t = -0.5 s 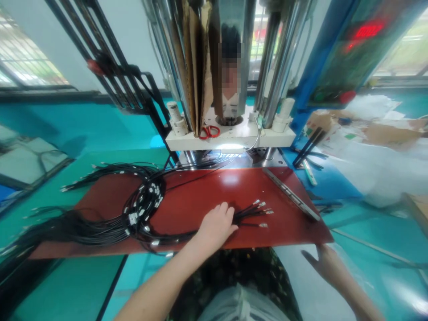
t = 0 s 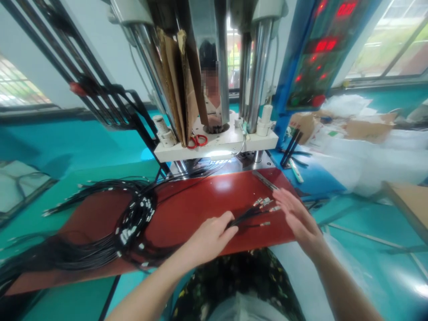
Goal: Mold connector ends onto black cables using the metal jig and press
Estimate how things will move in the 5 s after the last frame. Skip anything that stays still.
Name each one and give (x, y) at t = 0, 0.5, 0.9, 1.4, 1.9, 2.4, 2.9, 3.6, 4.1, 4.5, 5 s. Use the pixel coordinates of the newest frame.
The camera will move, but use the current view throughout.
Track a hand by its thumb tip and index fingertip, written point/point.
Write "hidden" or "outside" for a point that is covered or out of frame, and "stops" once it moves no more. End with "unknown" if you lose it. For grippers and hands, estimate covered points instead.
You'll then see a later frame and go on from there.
slotted metal jig bar: (269, 185) (269, 185) (276, 191) (250, 189) (251, 188) (249, 188) (254, 188) (241, 188) (251, 187) (247, 190) (244, 190)
bundle of black cables: (175, 251) (180, 253) (172, 259) (171, 261) (171, 260) (170, 260) (170, 257) (166, 260) (161, 259) (160, 259) (156, 261)
left hand: (235, 226)/(233, 229) (262, 220)/(262, 223) (254, 210)/(247, 213) (255, 210)/(250, 213) (253, 212)/(251, 216) (252, 213)/(251, 217) (250, 203)/(246, 205) (251, 208)/(246, 209) (244, 198)/(241, 201) (249, 204)/(244, 207) (243, 199)/(238, 203)
right hand: (283, 217)/(277, 196) (253, 196)/(242, 185) (294, 208)/(290, 202) (262, 205)/(256, 201) (260, 202)/(252, 195) (258, 203)/(251, 196) (262, 203)/(256, 196) (252, 204)/(248, 197) (261, 203)/(255, 196) (257, 203)/(251, 196) (254, 203)/(250, 197)

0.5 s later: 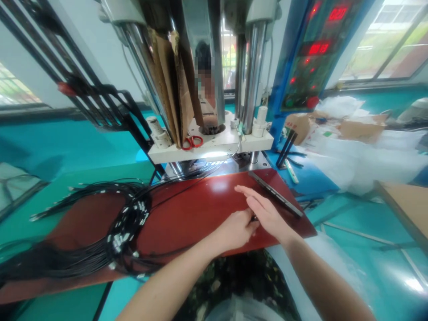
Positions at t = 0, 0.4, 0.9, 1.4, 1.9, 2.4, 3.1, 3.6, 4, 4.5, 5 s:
slotted metal jig bar: (276, 193) (272, 191) (245, 190) (246, 189) (244, 189) (249, 189) (236, 189) (246, 188) (242, 191) stops
bundle of black cables: (174, 257) (165, 263) (164, 265) (165, 264) (163, 265) (164, 261) (159, 264) (154, 263) (152, 263) (149, 265) (149, 266)
left hand: (257, 221)/(258, 224) (249, 212)/(243, 214) (250, 211)/(245, 214) (249, 213)/(246, 218) (248, 214)/(246, 219) (245, 204)/(241, 207) (246, 210)/(242, 211) (240, 199)/(236, 202) (244, 206)/(240, 209) (239, 201)/(233, 204) (240, 201)/(234, 206)
right hand: (248, 197)/(237, 187) (289, 208)/(285, 202) (257, 206)/(252, 202) (255, 203)/(248, 196) (253, 204)/(247, 197) (257, 204)/(251, 197) (247, 205)/(243, 198) (256, 204)/(251, 197) (252, 205)/(247, 198) stops

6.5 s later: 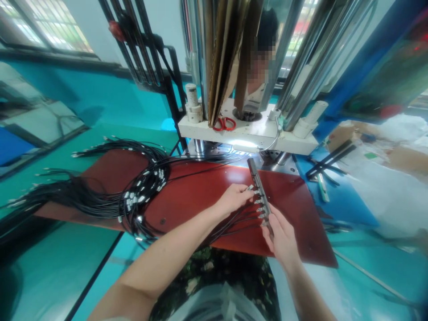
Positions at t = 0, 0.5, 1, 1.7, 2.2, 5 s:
slotted metal jig bar: (260, 193) (257, 194) (259, 194) (254, 191) (254, 195) (252, 206)
bundle of black cables: (197, 160) (197, 160) (197, 160) (197, 160) (197, 160) (199, 171)
bundle of black cables: (152, 235) (150, 238) (150, 237) (148, 236) (148, 234) (220, 203)
left hand: (255, 192)/(251, 201) (248, 188)/(243, 190) (248, 189)/(243, 196) (247, 184)/(241, 195) (237, 181)/(231, 186) (241, 181)/(242, 174)
right hand: (268, 212)/(265, 203) (265, 212)/(262, 203) (266, 213)/(264, 204) (260, 213)/(258, 203) (263, 213)/(260, 205) unknown

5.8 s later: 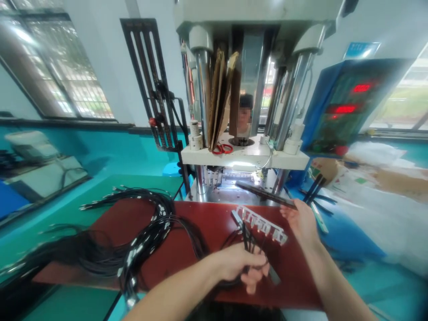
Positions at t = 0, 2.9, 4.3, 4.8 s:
slotted metal jig bar: (257, 247) (273, 239) hidden hidden
slotted metal jig bar: (267, 194) (274, 225) stops
bundle of black cables: (227, 243) (227, 243) (229, 223) (233, 224)
right hand: (291, 199)/(290, 200) (299, 261)/(290, 254) unknown

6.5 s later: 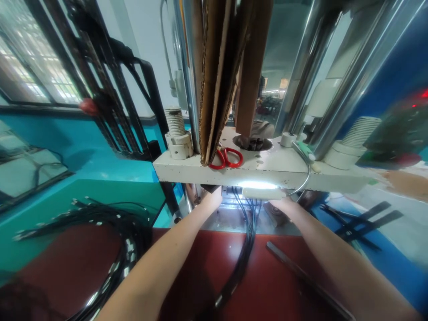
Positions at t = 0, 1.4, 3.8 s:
left hand: (218, 194)/(221, 190) (252, 196)/(249, 187) (219, 197)/(230, 185)
right hand: (267, 192)/(263, 191) (259, 191)/(256, 186) (266, 190)/(262, 188)

